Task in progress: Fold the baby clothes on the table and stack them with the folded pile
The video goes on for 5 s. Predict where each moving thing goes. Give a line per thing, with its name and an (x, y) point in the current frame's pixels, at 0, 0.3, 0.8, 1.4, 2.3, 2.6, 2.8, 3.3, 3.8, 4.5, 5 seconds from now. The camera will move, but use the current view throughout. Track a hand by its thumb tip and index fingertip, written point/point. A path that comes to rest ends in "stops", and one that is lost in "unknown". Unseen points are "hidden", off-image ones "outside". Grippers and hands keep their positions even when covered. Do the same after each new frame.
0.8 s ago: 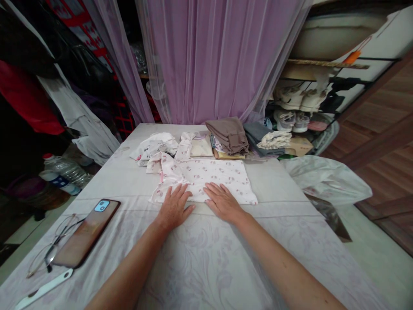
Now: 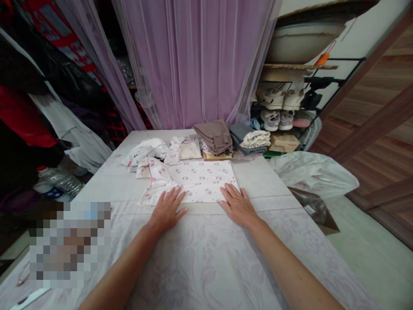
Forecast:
left hand: (185, 208)/(185, 193) (168, 203)/(170, 195) unknown
right hand: (220, 201)/(219, 189) (222, 201)/(221, 189) (222, 201)/(220, 190) (218, 193)/(211, 178) (231, 192)/(225, 193) (235, 192)/(227, 191) (228, 179)/(227, 174) (228, 182)/(230, 180) (198, 192)/(196, 180) (232, 169)/(230, 168) (228, 164)/(227, 163)

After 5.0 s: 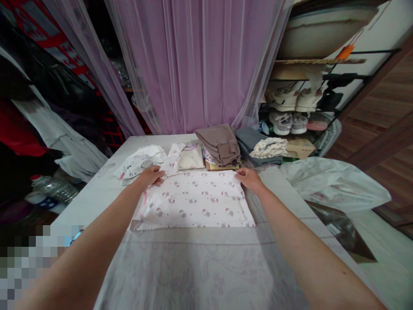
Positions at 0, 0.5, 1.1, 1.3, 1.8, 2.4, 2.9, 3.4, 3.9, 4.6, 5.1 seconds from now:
patterned baby shirt with pink collar: (195, 199) (197, 206) (197, 205) (197, 206) (192, 207) (188, 205) (187, 206) (185, 213) (188, 220) (188, 207) (191, 207)
left hand: (167, 174)/(163, 174) (159, 194)/(158, 194) (158, 197)/(159, 196) (160, 200)/(160, 197) (161, 202)/(163, 197) (160, 206)/(161, 195) (157, 202)/(161, 195) (166, 222)/(170, 210) (149, 231)/(160, 213) (155, 218)/(159, 212) (162, 197)/(156, 197)
right hand: (235, 176)/(234, 174) (246, 192)/(241, 192) (243, 190)/(238, 187) (246, 191)/(239, 188) (191, 182)/(191, 180) (188, 169)/(189, 165) (211, 178)/(213, 169) (207, 218)/(201, 206) (189, 277)/(192, 258) (207, 186)/(205, 182) (233, 195)/(237, 188)

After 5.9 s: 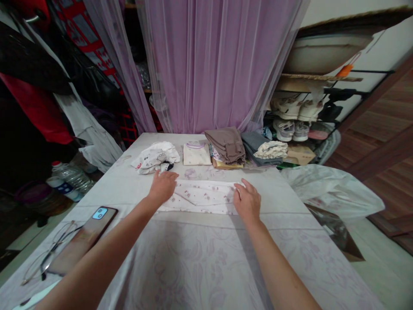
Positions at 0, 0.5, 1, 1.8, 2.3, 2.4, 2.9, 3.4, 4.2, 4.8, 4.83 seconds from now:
patterned baby shirt with pink collar: (200, 196) (202, 196) (206, 195) (203, 196) (205, 196) (208, 194) (215, 200) (220, 205) (201, 187) stops
left hand: (177, 182)/(180, 177) (187, 189)/(185, 180) (177, 189)/(171, 179) (169, 185)/(163, 187) (168, 181)/(164, 177) (171, 172)/(168, 167) (215, 215)/(215, 190) (226, 227)/(235, 211) (192, 177)/(193, 178) (189, 176)/(180, 167) (187, 175)/(176, 167)
right hand: (234, 190)/(230, 185) (216, 193)/(217, 183) (243, 194)/(242, 186) (239, 191)/(239, 186) (240, 193)/(237, 190) (243, 195)/(241, 192) (239, 209)/(237, 206) (251, 211)/(248, 203) (222, 189)/(219, 184) (209, 201)/(198, 194) (208, 200)/(198, 195)

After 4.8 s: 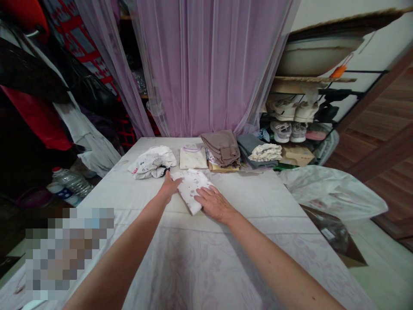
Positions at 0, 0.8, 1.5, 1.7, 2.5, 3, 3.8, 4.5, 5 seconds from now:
patterned baby shirt with pink collar: (195, 189) (196, 198) (198, 197) (197, 196) (197, 195) (196, 193) (198, 196) (190, 152) (192, 159)
left hand: (182, 180)/(173, 171) (171, 186)/(172, 186) (184, 181)/(179, 181) (190, 197)/(176, 189) (194, 194)/(191, 183) (201, 219)/(204, 203) (195, 193)/(191, 199) (187, 150)/(184, 143) (189, 157)/(182, 150)
right hand: (203, 205)/(194, 199) (209, 216)/(209, 222) (214, 192)/(214, 193) (214, 193)/(213, 191) (198, 192)/(198, 182) (208, 198)/(206, 189) (215, 201)/(216, 202) (223, 189)/(220, 193) (221, 191)/(217, 196)

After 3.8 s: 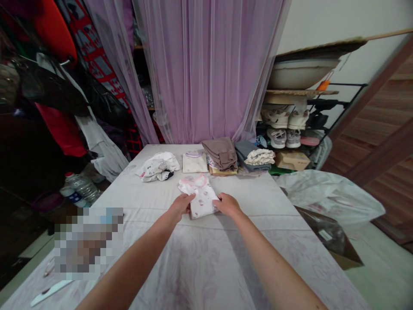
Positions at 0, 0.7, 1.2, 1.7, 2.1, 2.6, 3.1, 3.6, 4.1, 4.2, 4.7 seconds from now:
patterned baby shirt with pink collar: (199, 195) (193, 156) (194, 162) (193, 140) (196, 159) (196, 159) stops
left hand: (196, 193)/(193, 198) (189, 154)/(187, 148) (191, 162)/(185, 156) (186, 139)/(183, 133) (190, 162)/(188, 156) (189, 161)/(183, 158) (186, 162)/(182, 160) (206, 163)/(205, 158) (193, 163)/(194, 160) (178, 164)/(175, 157) (163, 157)/(168, 158)
right hand: (215, 200)/(216, 202) (222, 190)/(219, 194) (220, 191)/(217, 196) stops

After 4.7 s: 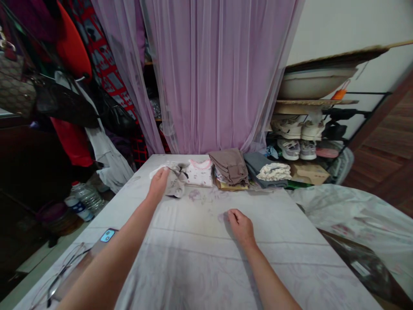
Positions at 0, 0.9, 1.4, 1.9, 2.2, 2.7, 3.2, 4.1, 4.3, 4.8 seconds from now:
white baby shirt with navy sleeves: (170, 182) (214, 231) (216, 235) (209, 239) (207, 209) (201, 229) (194, 237) (195, 228) (194, 230) (199, 237)
left hand: (168, 170)/(173, 172) (218, 251)/(220, 250) (183, 224)/(186, 206) (189, 215)/(189, 209) (172, 182)/(177, 178) (157, 213)/(163, 211) (155, 236)/(160, 232) (158, 226)/(153, 225) (159, 226)/(158, 223) (160, 221)/(154, 224)
right hand: (229, 212)/(226, 215) (247, 221)/(239, 217) (241, 236)/(241, 220) (245, 233)/(243, 235) (253, 181)/(250, 181) (254, 225)/(251, 224) (240, 238)/(238, 239) (237, 234)/(244, 237) (239, 233)/(243, 234) (255, 247)/(259, 243)

